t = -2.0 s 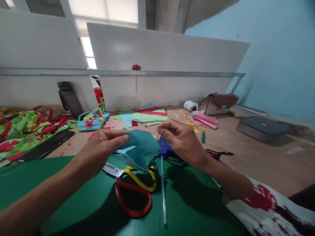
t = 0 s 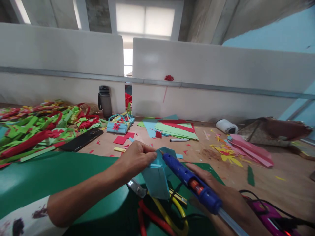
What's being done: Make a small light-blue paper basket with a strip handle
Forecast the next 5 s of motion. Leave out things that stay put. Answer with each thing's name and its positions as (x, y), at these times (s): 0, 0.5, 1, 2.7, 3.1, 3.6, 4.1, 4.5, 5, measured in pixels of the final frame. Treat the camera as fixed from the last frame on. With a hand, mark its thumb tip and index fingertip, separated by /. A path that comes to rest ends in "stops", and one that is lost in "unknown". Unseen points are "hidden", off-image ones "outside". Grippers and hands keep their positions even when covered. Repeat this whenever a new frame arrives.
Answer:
light-blue paper basket with strip handle: (157, 176) (158, 177) (159, 179) hidden (170, 183) (183, 213) (182, 211) (184, 234) outside
blue hot glue gun: (191, 182) (192, 181) (192, 181) (194, 166) (193, 181) (201, 182) stops
right hand: (195, 195)/(183, 166) (197, 190)/(185, 162) (194, 193)/(185, 162) (212, 169)/(197, 152) (211, 188)/(193, 165) (181, 181)/(173, 179) (187, 176)/(182, 180) (193, 181)/(185, 184) (194, 184)/(185, 192)

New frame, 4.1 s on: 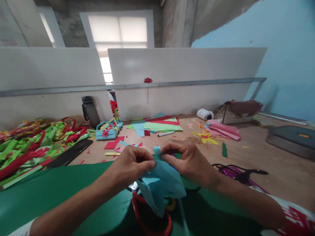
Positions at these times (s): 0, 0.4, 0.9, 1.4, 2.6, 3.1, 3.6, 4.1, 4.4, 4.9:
light-blue paper basket with strip handle: (160, 182) (161, 196) (160, 202) (158, 204) (163, 204) (160, 182) (163, 185) (165, 178) stops
left hand: (158, 165)/(155, 169) (160, 172)/(160, 174) (158, 177)/(159, 181) (158, 176)/(160, 180) (161, 174)/(160, 178) (157, 162)/(154, 170) (161, 165)/(163, 167) (156, 156)/(156, 157) (155, 158)/(163, 154) (156, 158)/(162, 161)
right hand: (163, 156)/(159, 160) (165, 158)/(159, 161) (168, 160)/(160, 166) (167, 164)/(160, 170) (165, 166)/(161, 171) (161, 154)/(163, 159) (163, 159)/(165, 165) (165, 154)/(168, 162) (164, 156)/(164, 163) (163, 159)/(163, 165)

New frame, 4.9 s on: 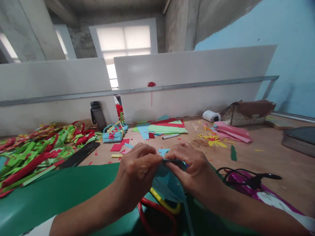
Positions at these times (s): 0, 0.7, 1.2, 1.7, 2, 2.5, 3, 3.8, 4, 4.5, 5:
light-blue paper basket with strip handle: (167, 180) (167, 180) (169, 186) (166, 185) (167, 187) (159, 154) (157, 150) (155, 152) (158, 157) (155, 172) (152, 171)
left hand: (159, 159)/(165, 162) (160, 161)/(162, 168) (158, 170)/(162, 176) (159, 167)/(158, 177) (160, 169)/(162, 177) (144, 143)/(147, 150) (133, 144)/(139, 144) (138, 145)/(139, 146) (135, 145)/(140, 150) (141, 135)/(147, 139) (145, 141)/(148, 139)
right hand: (166, 160)/(166, 166) (173, 165)/(166, 168) (172, 167)/(168, 176) (171, 170)/(168, 176) (172, 170)/(167, 174) (175, 144)/(173, 133) (176, 139)/(178, 124) (178, 147)/(174, 155) (178, 148)/(174, 153) (170, 155)/(165, 159) (169, 159)/(163, 161)

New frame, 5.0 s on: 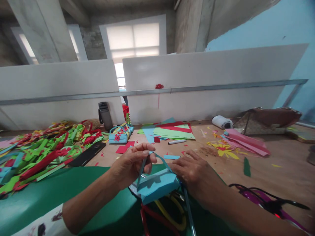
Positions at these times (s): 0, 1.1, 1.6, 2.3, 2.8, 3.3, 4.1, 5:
light-blue paper basket with strip handle: (157, 184) (159, 193) (159, 192) (162, 182) (166, 153) (164, 160) (163, 156) (166, 168)
left hand: (151, 153)/(154, 150) (154, 153)/(153, 151) (155, 155)/(149, 153) (144, 139)/(147, 141) (151, 158)/(146, 148) (153, 159)/(147, 164) (152, 165)/(151, 166) (152, 171)/(175, 176)
right hand: (175, 171)/(169, 173) (173, 171)/(164, 172) (173, 172)/(164, 171) (174, 165)/(175, 173) (183, 151)/(190, 166) (178, 152)/(172, 145) (175, 169)/(171, 159) (168, 185)/(163, 189)

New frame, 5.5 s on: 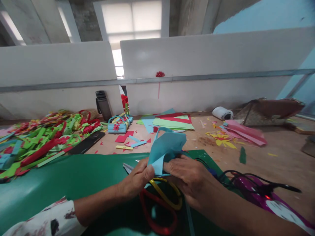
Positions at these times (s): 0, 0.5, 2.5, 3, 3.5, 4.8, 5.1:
light-blue paper basket with strip handle: (165, 151) (175, 140) (174, 141) (180, 138) (175, 144) (165, 172) (161, 172)
blue hot glue gun: (212, 172) (212, 172) hidden hidden (193, 150) stops
scissors with red and yellow handles: (157, 195) (155, 197) (154, 160) (154, 154) (153, 150) stops
left hand: (156, 165)/(170, 170) (152, 209)/(162, 172) (168, 189)/(172, 187) unknown
right hand: (169, 176)/(161, 182) (174, 160)/(169, 169) (177, 164)/(163, 163) (179, 159)/(167, 155) (175, 166)/(163, 163) (178, 204)/(172, 211) (181, 191)/(173, 195)

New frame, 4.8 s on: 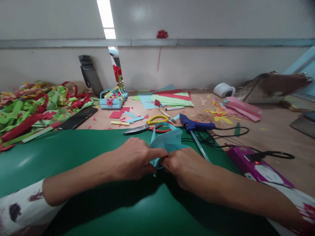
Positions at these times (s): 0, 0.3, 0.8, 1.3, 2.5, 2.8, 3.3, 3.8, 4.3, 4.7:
light-blue paper basket with strip handle: (165, 144) (162, 144) (166, 147) (166, 146) (163, 148) (165, 148) (167, 148) (164, 147) (160, 147) (159, 147)
left hand: (153, 167)/(163, 160) (148, 161)/(144, 166) (147, 157)/(143, 164) (153, 157)/(143, 161) (152, 151)/(145, 155) (160, 167)/(168, 153) (156, 165)/(167, 154) (154, 163)/(164, 151) (152, 162)/(162, 150) (152, 162)/(162, 150)
right hand: (177, 171)/(171, 176) (181, 161)/(173, 164) (176, 144)/(172, 143) (186, 155)/(177, 140) (181, 154)/(170, 150) (183, 154)/(171, 152) (186, 151)/(180, 146) (183, 161)/(183, 166) (178, 161)/(180, 164) (176, 160)/(180, 162)

